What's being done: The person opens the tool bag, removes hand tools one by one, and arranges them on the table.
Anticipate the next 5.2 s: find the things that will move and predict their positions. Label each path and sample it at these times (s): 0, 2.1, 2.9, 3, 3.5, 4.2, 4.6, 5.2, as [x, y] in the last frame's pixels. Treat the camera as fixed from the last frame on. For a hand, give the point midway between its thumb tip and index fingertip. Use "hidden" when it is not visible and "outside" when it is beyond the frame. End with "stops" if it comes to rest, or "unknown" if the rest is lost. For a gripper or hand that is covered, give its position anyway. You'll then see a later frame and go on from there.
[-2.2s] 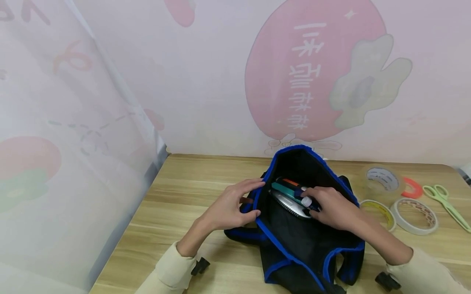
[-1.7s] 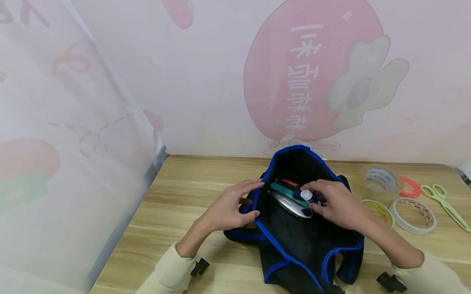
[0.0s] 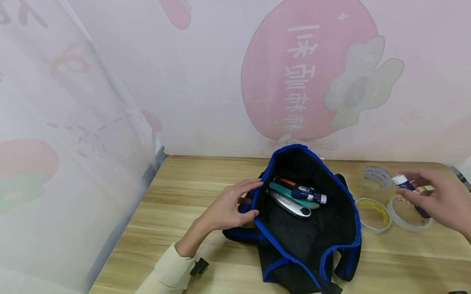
navy glue stick with white end: [412, 195] [431, 212] stops
right hand: [387, 182] [400, 189] [341, 176] [333, 176] [305, 182] [287, 188] [285, 193] [287, 194]

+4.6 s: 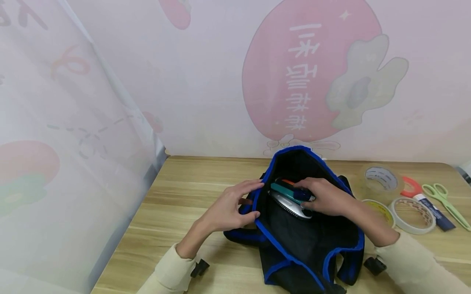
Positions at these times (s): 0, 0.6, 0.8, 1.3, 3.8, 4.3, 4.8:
navy glue stick with white end: [305, 194] [304, 197] [308, 194] [344, 188] hidden hidden hidden
right hand: [287, 194] [289, 196] [292, 192] [322, 182] unknown

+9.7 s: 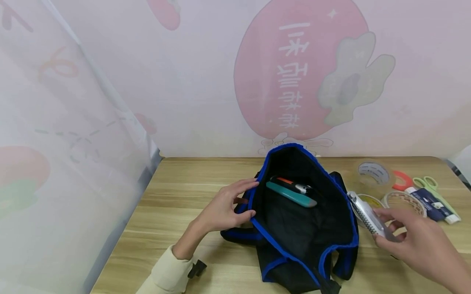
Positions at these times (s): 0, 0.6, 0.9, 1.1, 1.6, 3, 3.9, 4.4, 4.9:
silver utility knife: [372, 220] [380, 247] [385, 255] [387, 259] stops
right hand: [363, 222] [372, 252] [377, 261] [377, 263] [372, 244] [301, 183] [282, 189] [278, 194] [274, 196]

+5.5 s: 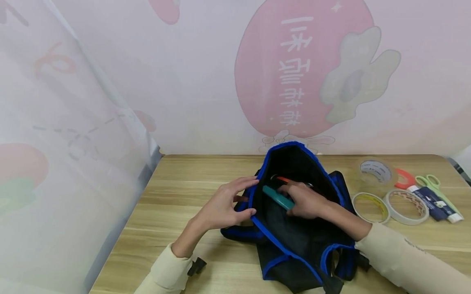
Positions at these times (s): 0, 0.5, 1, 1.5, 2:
teal utility knife: [283, 201] [293, 191] [312, 186] [344, 189] [374, 203]
right hand: [272, 200] [282, 192] [301, 187] [333, 192] [357, 205]

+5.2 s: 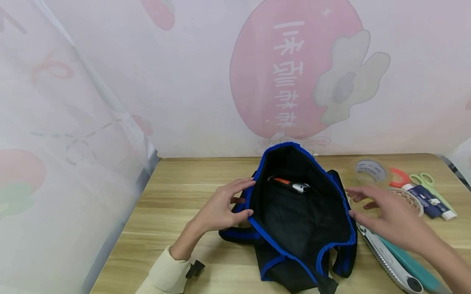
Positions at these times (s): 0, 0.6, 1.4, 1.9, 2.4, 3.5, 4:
black and orange utility knife: [289, 184] [289, 184] [289, 184] [284, 182] [283, 187] [288, 184] [312, 182]
right hand: [336, 201] [303, 184] [276, 178] [271, 180] [270, 187] [276, 184] [298, 183]

